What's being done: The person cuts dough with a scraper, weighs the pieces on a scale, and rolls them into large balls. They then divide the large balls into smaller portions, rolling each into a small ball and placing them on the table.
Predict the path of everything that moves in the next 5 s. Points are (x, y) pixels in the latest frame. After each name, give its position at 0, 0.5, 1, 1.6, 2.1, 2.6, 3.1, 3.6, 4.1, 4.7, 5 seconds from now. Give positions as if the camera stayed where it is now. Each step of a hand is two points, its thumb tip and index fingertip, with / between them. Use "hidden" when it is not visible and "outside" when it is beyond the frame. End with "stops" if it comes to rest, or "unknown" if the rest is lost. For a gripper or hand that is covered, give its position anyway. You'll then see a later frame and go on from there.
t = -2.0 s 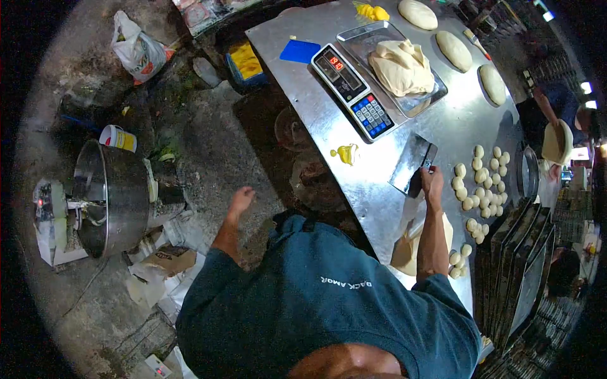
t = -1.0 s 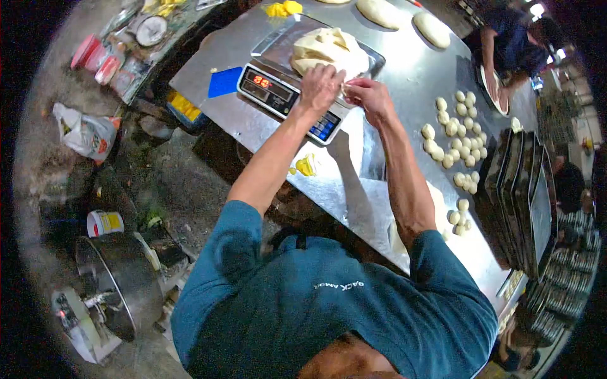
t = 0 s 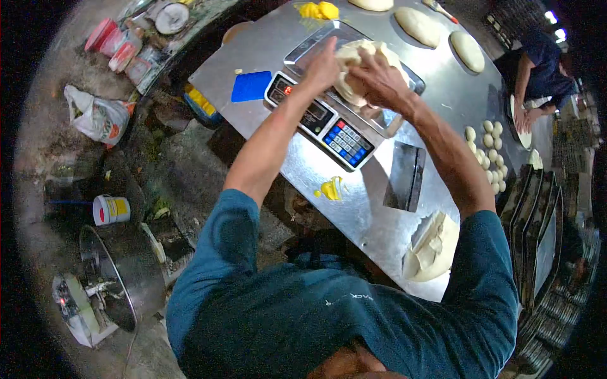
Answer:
large dough lump: (368, 69) (390, 47) (430, 12) (467, 211) (514, 313) (464, 308) (508, 311) (471, 301) (512, 310) (484, 297) (486, 303)
left hand: (338, 60)/(331, 38) (368, 96)/(355, 65) (379, 101)/(370, 73) (460, 200)/(460, 180) (505, 320)/(528, 299) (480, 291)/(473, 286) (510, 313)/(513, 303) (496, 290)/(491, 285) (511, 313)/(516, 301) (489, 285)/(493, 274) (497, 288)/(494, 290)
right hand: (366, 89)/(352, 66) (423, 31)/(417, 26) outside (484, 254)/(510, 214) (509, 323)/(516, 312) (468, 319)/(463, 314) (513, 312)/(514, 303) (479, 317)/(471, 316) (510, 311)/(513, 303) (490, 306)/(489, 305) (494, 306)/(492, 295)

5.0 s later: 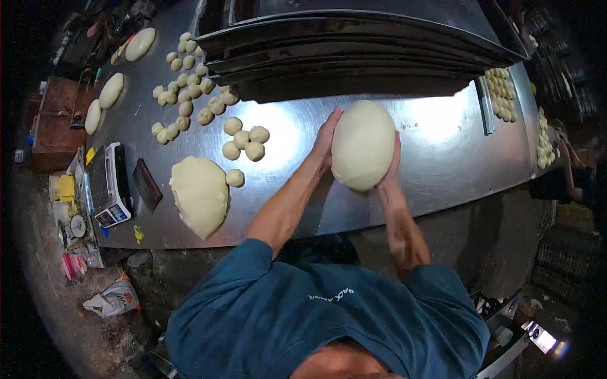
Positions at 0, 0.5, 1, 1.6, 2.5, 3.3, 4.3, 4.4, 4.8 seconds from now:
large dough lump: (363, 145) (268, 220) (253, 204) (332, 198) (336, 189) (334, 203) (120, 102) stops
left hand: (342, 111)/(359, 114) (209, 219)/(243, 194) (196, 257)/(205, 221) (293, 192)/(285, 167) (360, 195)/(360, 165) (300, 199)/(299, 182) (170, 276)/(171, 271) (162, 266)/(163, 259) (173, 185)/(167, 176)
right hand: (394, 130)/(371, 122) (315, 235)/(322, 162) (276, 217)/(245, 197) (355, 225)/(346, 181) (306, 200)/(298, 173) (329, 201)/(326, 192) (140, 146)/(145, 127) (192, 156)/(202, 142) (224, 186)/(235, 177)

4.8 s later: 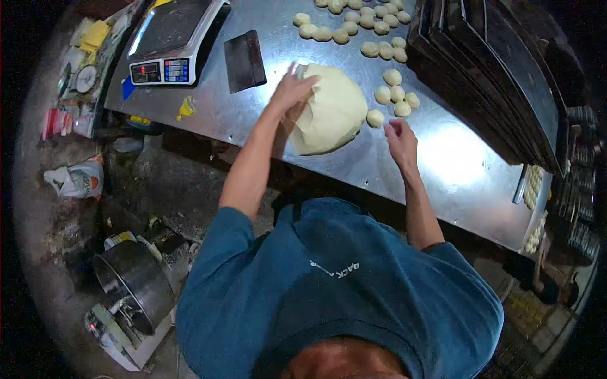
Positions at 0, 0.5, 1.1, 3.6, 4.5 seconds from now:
metal dough scraper: (245, 62) (245, 62) (245, 62) (282, 93) (239, 51)
large dough lump: (327, 108) (301, 147) (279, 119) (173, 27) (173, 27)
left hand: (317, 82)/(296, 69) (288, 159)/(266, 137) (244, 96)/(255, 83) (240, 214)/(239, 212) (272, 80)/(271, 64)
right hand: (385, 122)/(391, 121) (329, 152)/(329, 129) (269, 97)/(275, 89) (287, 92)/(299, 82) outside

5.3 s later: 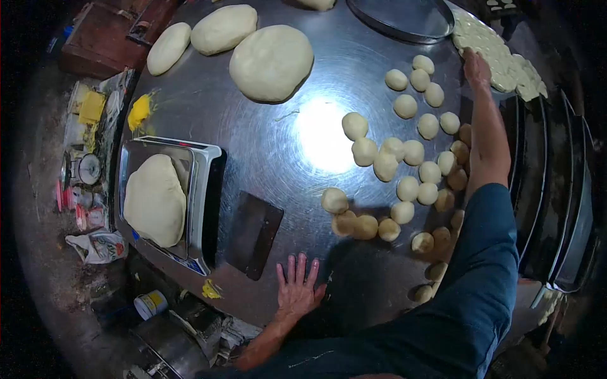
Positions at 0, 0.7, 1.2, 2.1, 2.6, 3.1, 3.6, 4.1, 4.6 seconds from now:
metal dough scraper: (253, 234) (253, 234) (248, 237) (240, 198) stops
small dough piece: (469, 49) (202, 177) (134, 202) stops
small dough piece: hidden hidden hidden hidden hidden (462, 47) (457, 63) (150, 178) (157, 184)
left hand: (323, 285)/(314, 262) (318, 294)/(307, 271) (231, 332)/(233, 323) (209, 324)/(210, 316) (317, 282)/(312, 261) (326, 274)/(317, 248) (329, 270)/(319, 243) (317, 276)/(311, 255) (202, 324)/(206, 320)
right hand: (469, 55)/(466, 53) (155, 233)/(149, 213) (230, 284)/(226, 266) (254, 278)/(246, 269) (426, 184)/(433, 177) (462, 58)/(467, 56) (456, 59)/(462, 63) (133, 242)/(128, 228) (293, 310)/(289, 299)

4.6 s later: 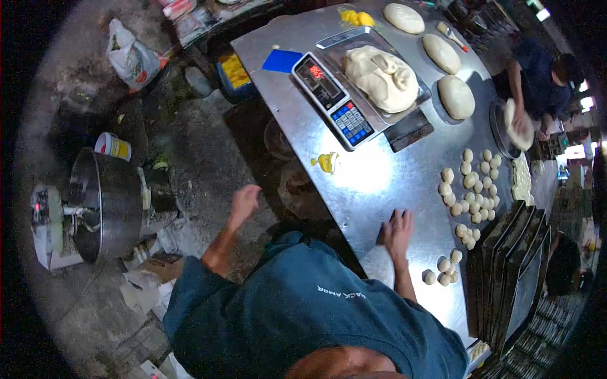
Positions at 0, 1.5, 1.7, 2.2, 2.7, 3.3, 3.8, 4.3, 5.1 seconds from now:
small dough piece: (402, 78) (404, 82) (402, 101) (358, 175) (303, 134) stops
left hand: (258, 188)/(263, 189) (285, 163)/(289, 156) (321, 152)/(319, 137) (354, 150)/(343, 158) (261, 168)/(272, 168) (276, 166)/(280, 154) (293, 209)/(292, 202) (263, 251)/(259, 251) (250, 196)/(251, 201)
right hand: (390, 220)/(399, 209) (400, 80)/(415, 82) (392, 106)/(401, 102) (348, 186)/(351, 179) (304, 162)/(303, 147) (407, 101)/(407, 90) (387, 192)/(387, 184) (374, 185)/(374, 175) (400, 78)/(400, 59)

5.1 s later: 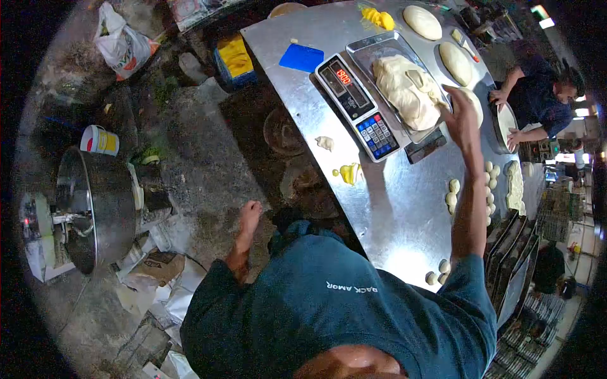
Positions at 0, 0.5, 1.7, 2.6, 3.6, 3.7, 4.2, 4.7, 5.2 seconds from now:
large dough lump: (408, 91) (409, 87) (412, 84) (440, 74) (435, 197) (451, 201) (405, 233) (449, 239) (399, 249)
left hand: (260, 201)/(261, 206) (411, 112)/(409, 108) (407, 119)/(406, 113) (408, 107)/(407, 98) (444, 182)/(442, 179) (453, 200)/(450, 190) (431, 189)/(430, 184) (468, 240)/(470, 226) (422, 236)/(412, 232)
right hand: (442, 106)/(444, 87) (427, 77)/(427, 68) (406, 77)/(414, 59) (476, 66)/(472, 59) (457, 232)/(464, 200) (462, 236)/(473, 203) (434, 257)/(425, 255) (469, 238)/(472, 228) (421, 264)/(408, 266)

